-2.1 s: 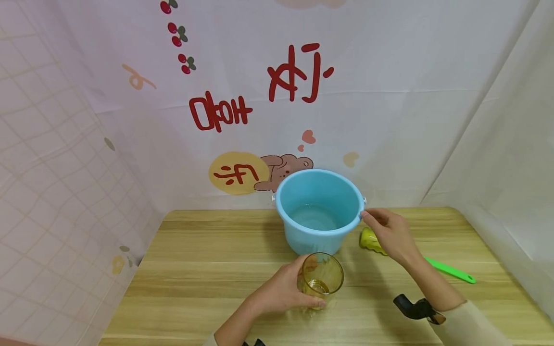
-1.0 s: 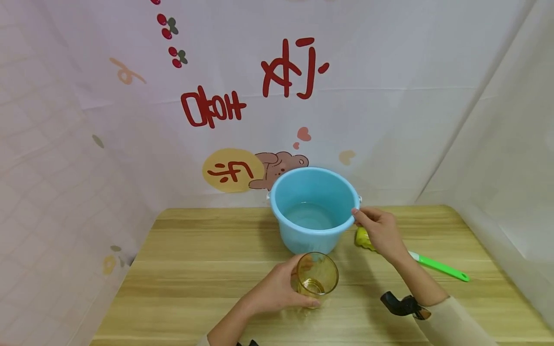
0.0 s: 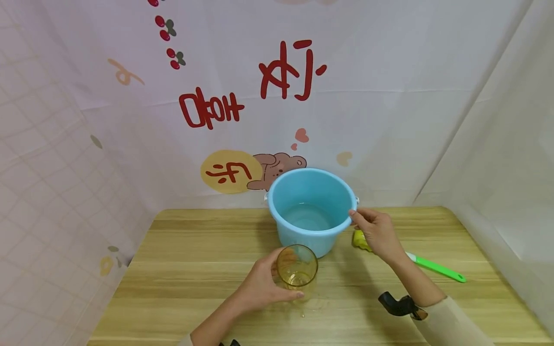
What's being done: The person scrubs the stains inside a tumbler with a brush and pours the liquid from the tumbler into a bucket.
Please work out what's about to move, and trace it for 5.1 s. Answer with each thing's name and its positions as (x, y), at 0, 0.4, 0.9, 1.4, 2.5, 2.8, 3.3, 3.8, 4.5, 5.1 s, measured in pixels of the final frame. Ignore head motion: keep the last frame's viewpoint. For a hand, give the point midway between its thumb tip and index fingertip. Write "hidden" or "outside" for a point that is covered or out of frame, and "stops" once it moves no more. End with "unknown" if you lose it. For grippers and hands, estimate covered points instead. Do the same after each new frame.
amber glass tumbler: (296, 270) (282, 272) (266, 263) (252, 252) (247, 218) (248, 212) (249, 206) (255, 203) (261, 196) (265, 193)
left hand: (301, 273) (287, 276) (269, 261) (258, 251) (248, 213) (250, 207) (253, 204) (260, 199) (267, 188) (274, 189)

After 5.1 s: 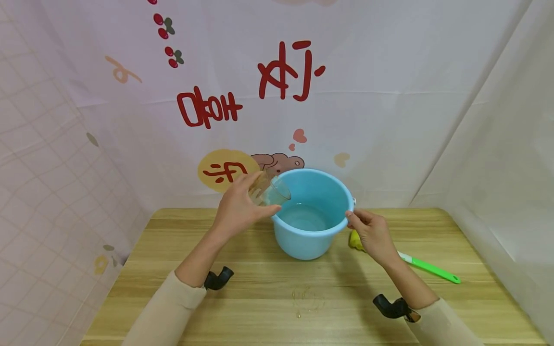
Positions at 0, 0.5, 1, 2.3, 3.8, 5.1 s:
left hand: (272, 189) (276, 190) (277, 190) (283, 192) stops

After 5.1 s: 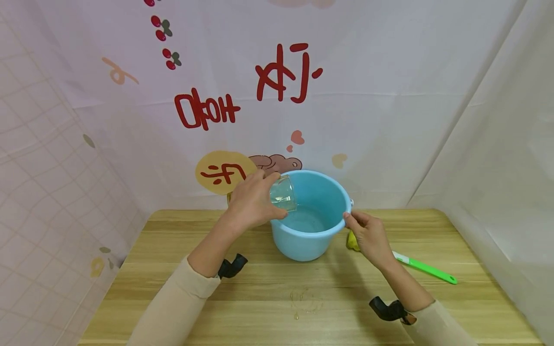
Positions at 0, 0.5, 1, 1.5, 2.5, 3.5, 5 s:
left hand: (283, 194) (283, 194) (284, 193) (285, 194) (286, 196) (287, 197) (270, 192)

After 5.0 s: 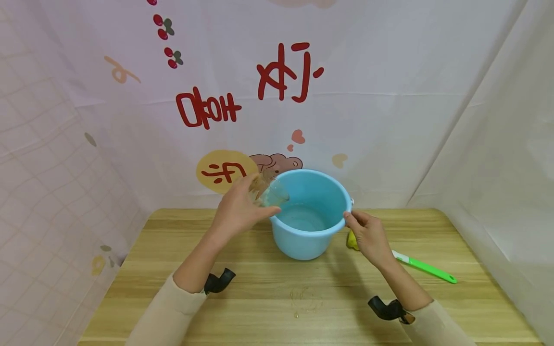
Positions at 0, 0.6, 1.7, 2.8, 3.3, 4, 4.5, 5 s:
amber glass tumbler: (260, 196) (253, 207) (244, 223) (277, 250) (291, 261) (306, 276) stops
left hand: (270, 191) (257, 198) (247, 221) (281, 251) (295, 264) (311, 280) stops

